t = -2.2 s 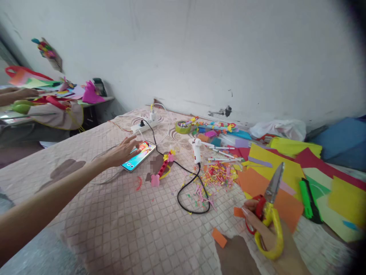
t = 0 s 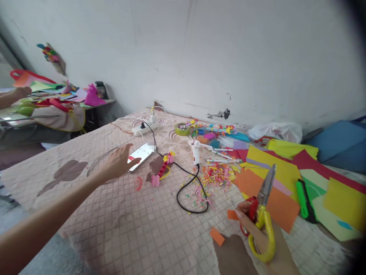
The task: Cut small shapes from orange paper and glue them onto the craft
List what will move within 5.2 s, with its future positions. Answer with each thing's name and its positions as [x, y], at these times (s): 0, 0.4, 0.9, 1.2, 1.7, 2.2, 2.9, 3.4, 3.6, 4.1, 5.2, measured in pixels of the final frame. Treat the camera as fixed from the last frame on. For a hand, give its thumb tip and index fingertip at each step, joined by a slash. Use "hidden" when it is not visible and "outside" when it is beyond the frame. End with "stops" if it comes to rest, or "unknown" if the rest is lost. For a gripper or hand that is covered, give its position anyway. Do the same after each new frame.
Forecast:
left hand: [140, 159]/[134, 146] [142, 163]/[136, 146] [148, 159]/[142, 144] [148, 158]/[139, 141] [150, 156]/[142, 141] [149, 154]/[140, 138] [149, 153]/[142, 139] unknown

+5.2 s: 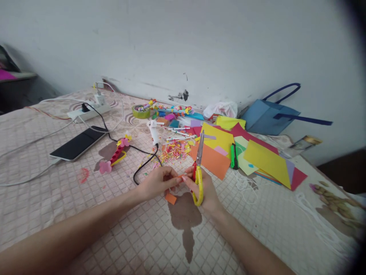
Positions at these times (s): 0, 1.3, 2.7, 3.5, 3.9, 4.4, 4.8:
scissors with yellow and red handles: [198, 167] [204, 164] [189, 178] [186, 180] stops
small orange paper piece: [181, 179] [185, 176] [169, 150] [170, 153] stops
left hand: [183, 181]/[177, 184] [187, 175]/[181, 180] [169, 148]/[167, 154] [171, 150]/[168, 156] stops
right hand: [183, 177]/[187, 174] [189, 173]/[192, 171] [182, 185]/[183, 188] [178, 187]/[180, 194] [177, 187]/[182, 195] stops

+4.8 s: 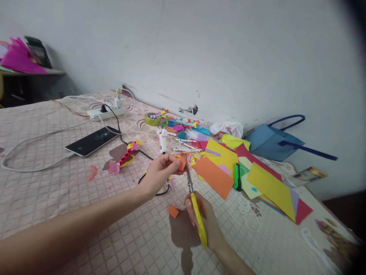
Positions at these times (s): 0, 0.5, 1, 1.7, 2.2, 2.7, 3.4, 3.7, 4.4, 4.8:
scissors with yellow and red handles: [192, 193] [192, 194] [191, 193] [199, 188] [211, 183] [210, 182] [206, 184] [194, 192] stops
small orange paper piece: [181, 163] [181, 162] [180, 162] [185, 175] [188, 194] [186, 197] [186, 178] [184, 167] [181, 164] [181, 164]
left hand: [183, 162]/[180, 166] [182, 160]/[179, 164] [181, 159]/[178, 164] [188, 172]/[182, 176] [191, 188]/[194, 189] [192, 196]/[192, 191] [189, 177]/[183, 181] [186, 165]/[180, 170] [184, 162]/[178, 166] [184, 162]/[178, 166]
right hand: [183, 200]/[189, 209] [183, 200]/[189, 209] [182, 201]/[189, 209] [194, 192]/[189, 201] [194, 193]/[197, 191] [194, 191]/[195, 191] [199, 188]/[193, 195] [188, 198]/[187, 205] [186, 202]/[189, 209] [186, 201]/[189, 209]

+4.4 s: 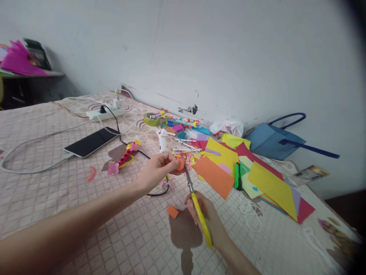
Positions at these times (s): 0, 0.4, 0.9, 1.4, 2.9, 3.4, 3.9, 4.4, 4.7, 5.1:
scissors with yellow and red handles: [193, 193] [193, 194] [193, 194] [193, 193] [192, 193] [197, 190] [203, 187] [194, 192] stops
small orange paper piece: [180, 164] [180, 164] [180, 165] [179, 164] [178, 162] [180, 168] [183, 179] [182, 169] [180, 165] [180, 165]
left hand: [183, 161]/[177, 166] [183, 162]/[177, 166] [183, 162]/[177, 166] [183, 162]/[177, 166] [180, 159]/[176, 164] [184, 166]/[179, 170] [188, 175]/[181, 180] [185, 168]/[178, 170] [183, 165]/[178, 168] [183, 164]/[178, 167]
right hand: [185, 202]/[189, 209] [185, 201]/[189, 209] [185, 201]/[190, 209] [185, 202]/[192, 210] [187, 201]/[188, 210] [194, 194]/[188, 205] [193, 193]/[194, 203] [189, 197]/[188, 205] [188, 198]/[189, 209] [187, 199]/[195, 210]

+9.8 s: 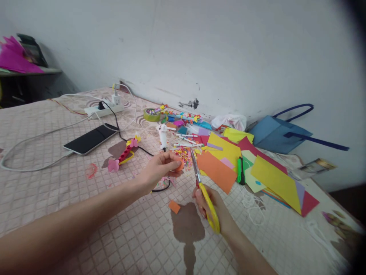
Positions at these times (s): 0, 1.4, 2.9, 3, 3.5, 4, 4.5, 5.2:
scissors with yellow and red handles: [200, 183] [207, 181] [195, 189] stops
small orange paper piece: [180, 165] [187, 170] [179, 157] stops
left hand: [184, 163]/[181, 166] [188, 171]/[184, 174] [181, 159]/[176, 161] [181, 159]/[176, 162] [181, 159]/[177, 161] [181, 158]/[176, 161] [181, 158]/[177, 161] [179, 156]/[176, 159]
right hand: [193, 190]/[195, 200] [200, 185]/[195, 191] [188, 198]/[193, 205] stops

